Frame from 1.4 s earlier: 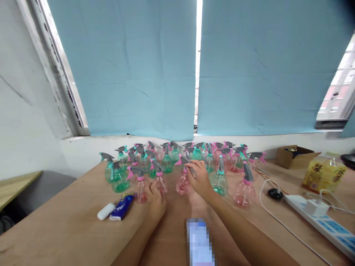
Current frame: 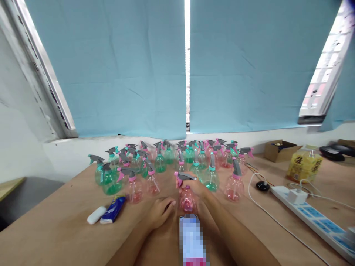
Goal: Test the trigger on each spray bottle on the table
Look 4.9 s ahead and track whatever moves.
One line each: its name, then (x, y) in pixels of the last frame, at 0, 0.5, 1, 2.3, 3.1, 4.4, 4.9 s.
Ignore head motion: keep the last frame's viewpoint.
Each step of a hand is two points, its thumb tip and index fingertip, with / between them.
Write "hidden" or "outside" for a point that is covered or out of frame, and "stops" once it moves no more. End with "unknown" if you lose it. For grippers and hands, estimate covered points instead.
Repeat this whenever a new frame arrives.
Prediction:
pink spray bottle: (187, 194) (187, 195) (188, 196) (179, 187) (169, 177) stops
pink spray bottle: (181, 165) (181, 165) (181, 165) (181, 165) (179, 170) (192, 192) (192, 194)
left hand: (174, 203)/(173, 210) (177, 207)/(172, 216) (178, 207)/(172, 216) (177, 205)/(178, 210) (173, 199)/(173, 187) (172, 196)/(171, 185) (173, 198)/(174, 187)
right hand: (183, 185)/(178, 185) (184, 186)/(179, 186) (185, 186)/(176, 184) (176, 175)/(176, 167) (177, 169)/(175, 160) (190, 175)/(195, 166) (186, 181)/(178, 178)

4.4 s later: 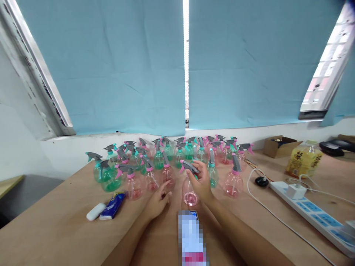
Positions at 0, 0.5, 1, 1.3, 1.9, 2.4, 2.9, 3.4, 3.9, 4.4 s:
pink spray bottle: (190, 188) (190, 190) (187, 193) (187, 194) (187, 194) (186, 193) (186, 193) (185, 186) (183, 176) (181, 174)
green spray bottle: (195, 161) (195, 161) (195, 161) (195, 161) (195, 161) (195, 161) (195, 161) (195, 161) (195, 161) (192, 169)
left hand: (171, 192)/(170, 181) (172, 194)/(173, 184) (172, 196)/(174, 188) stops
right hand: (189, 171)/(194, 162) (184, 177)/(177, 174) (184, 182)/(179, 184) (183, 182)/(178, 183) (184, 182)/(180, 184) (183, 182)/(180, 184) (183, 182)/(177, 183) (184, 172)/(183, 165) (183, 177)/(186, 163) (188, 172)/(185, 163)

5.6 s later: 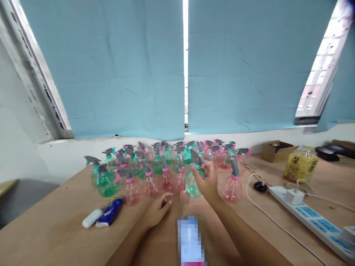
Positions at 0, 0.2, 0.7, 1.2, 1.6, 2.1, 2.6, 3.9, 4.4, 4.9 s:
green spray bottle: (194, 180) (191, 189) (188, 194) (188, 198) (188, 198) (187, 198) (187, 198) (193, 196) (197, 184) (197, 182)
left hand: (171, 202)/(173, 196) (171, 202)/(173, 195) (171, 202)/(173, 196) (171, 202)/(174, 196) (172, 202)/(169, 207) (173, 203)/(166, 211) stops
right hand: (194, 168)/(201, 169) (188, 176)/(197, 171) (186, 185)/(181, 174) (183, 188)/(177, 183) (184, 186)/(177, 182) (184, 187)/(177, 184) (184, 186)/(177, 182) (191, 181)/(188, 180) (196, 175)/(200, 167) (196, 176)/(201, 168)

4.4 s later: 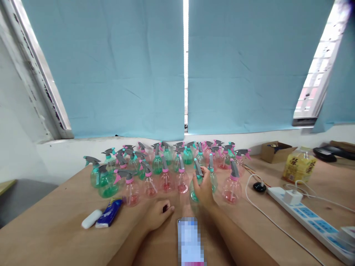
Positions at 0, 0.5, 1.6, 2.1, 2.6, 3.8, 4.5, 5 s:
green spray bottle: (196, 185) (197, 183) (199, 173) stops
green spray bottle: (212, 177) (212, 177) (213, 173) (215, 173) (197, 192) (190, 197) stops
right hand: (196, 175)/(200, 168) (196, 177)/(200, 169) (207, 172)/(208, 163) (212, 166)/(210, 155) (196, 185)/(194, 184) (180, 187)/(182, 187) (185, 187)/(179, 185) (184, 188)/(176, 185)

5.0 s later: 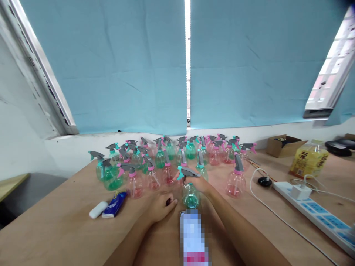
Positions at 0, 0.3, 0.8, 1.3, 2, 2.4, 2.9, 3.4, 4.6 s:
green spray bottle: (191, 192) (190, 192) (190, 193) (190, 193) (221, 185) (220, 178) stops
pink spray bottle: (236, 181) (236, 181) (236, 181) (236, 181) (236, 181) (236, 181) (236, 181) (237, 176) (220, 197)
right hand: (186, 182)/(178, 178) (186, 182)/(180, 181) (185, 182)/(179, 181) (185, 182)/(179, 180) (215, 162)/(214, 161) (213, 160)/(213, 157) (216, 160)/(219, 154) (234, 153)/(241, 144) (213, 185)/(207, 177)

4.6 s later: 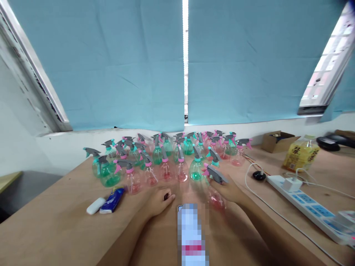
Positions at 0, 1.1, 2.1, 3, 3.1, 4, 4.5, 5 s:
pink spray bottle: (216, 191) (189, 187) (188, 187) (187, 184) (192, 187) (231, 179) stops
pink spray bottle: (132, 179) (132, 179) (132, 179) (132, 179) (132, 179) (132, 179) (130, 180) (143, 191)
left hand: (174, 195)/(167, 202) (174, 195)/(167, 202) (173, 195)/(167, 202) (173, 196)/(167, 202) (173, 197)/(167, 202) (163, 197)/(163, 198) (131, 180)/(118, 175) (149, 196)/(141, 187)
right hand: (209, 180)/(204, 172) (183, 177)/(179, 176) (182, 177)/(177, 176) (187, 168)/(184, 164) (192, 166)/(189, 164) (235, 165)/(237, 164) (245, 163)/(247, 155) (206, 189)/(199, 186)

